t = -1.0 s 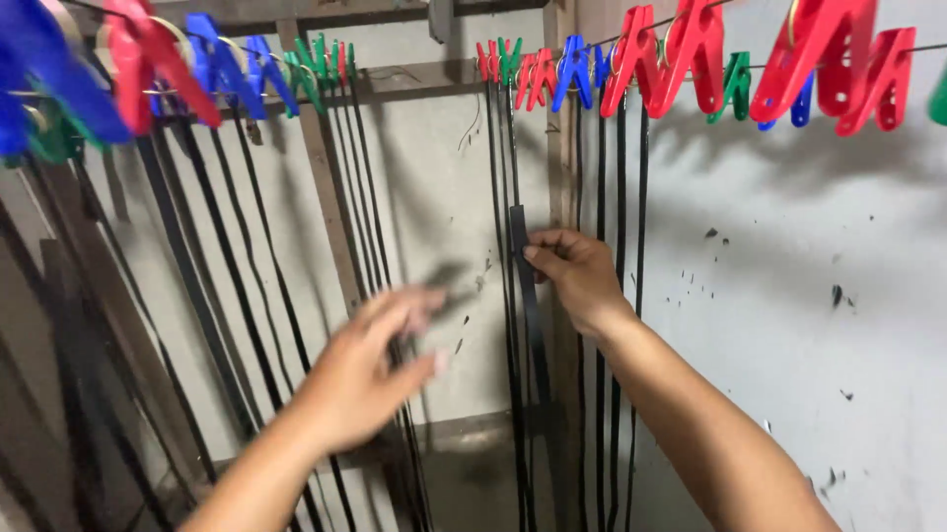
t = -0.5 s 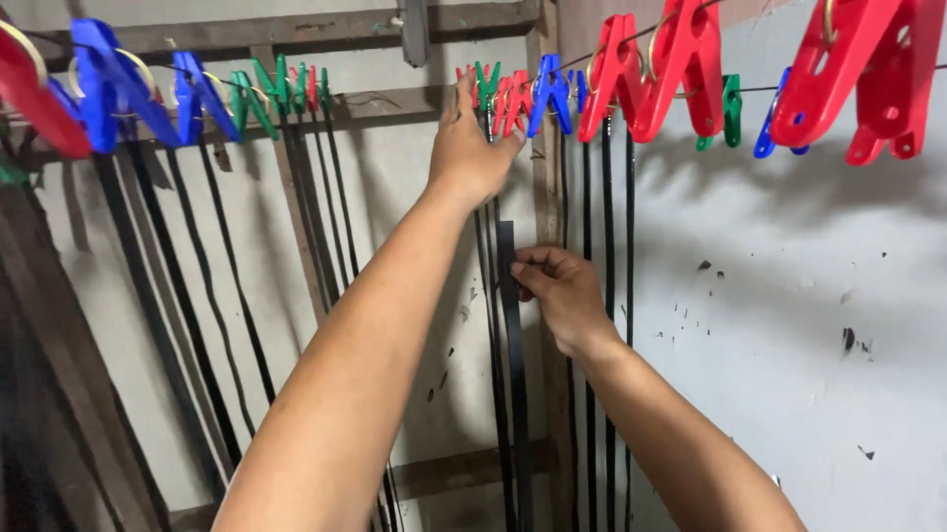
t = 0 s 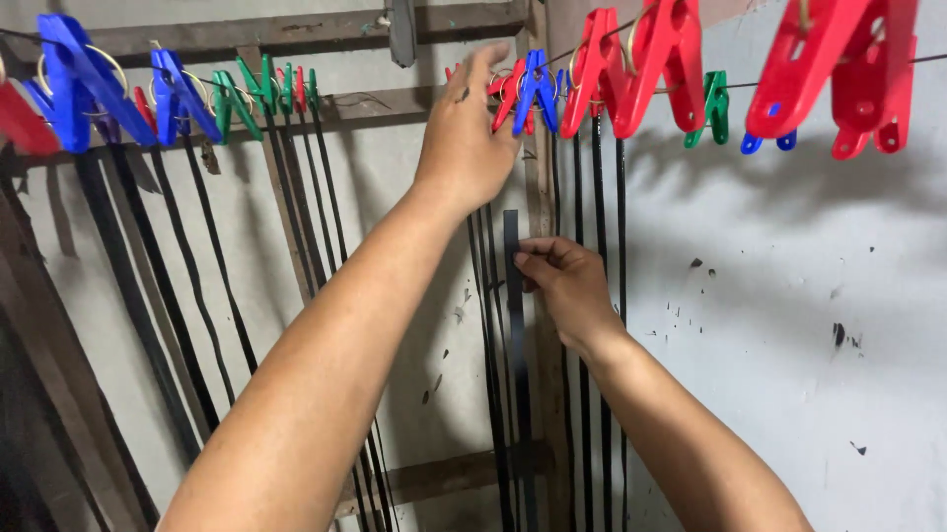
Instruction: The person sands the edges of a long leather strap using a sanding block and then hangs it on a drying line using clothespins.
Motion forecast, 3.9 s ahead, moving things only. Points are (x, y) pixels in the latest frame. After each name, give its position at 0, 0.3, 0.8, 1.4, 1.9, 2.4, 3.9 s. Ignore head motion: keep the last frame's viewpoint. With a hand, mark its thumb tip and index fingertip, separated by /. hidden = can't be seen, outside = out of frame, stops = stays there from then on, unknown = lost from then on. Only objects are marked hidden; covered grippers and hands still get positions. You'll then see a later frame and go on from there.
long black leather strap: (521, 369) (526, 355) (536, 343) (548, 335) (551, 330) (545, 319) (508, 325)
red plastic clothespin: (506, 98) (499, 99) (501, 109) (517, 125) (524, 130) (535, 107) (535, 107)
left hand: (503, 128)/(508, 49) (496, 126)/(508, 63) (461, 82)/(474, 88) (485, 80)/(500, 76) (481, 80)/(497, 90) (505, 66)/(514, 48) (461, 77)/(477, 51)
right hand: (519, 257)/(519, 247) (522, 234)/(520, 227) (528, 206)/(529, 199) (528, 189)/(528, 174) (525, 181)/(531, 164) (529, 172)/(541, 160) (531, 325)/(510, 322)

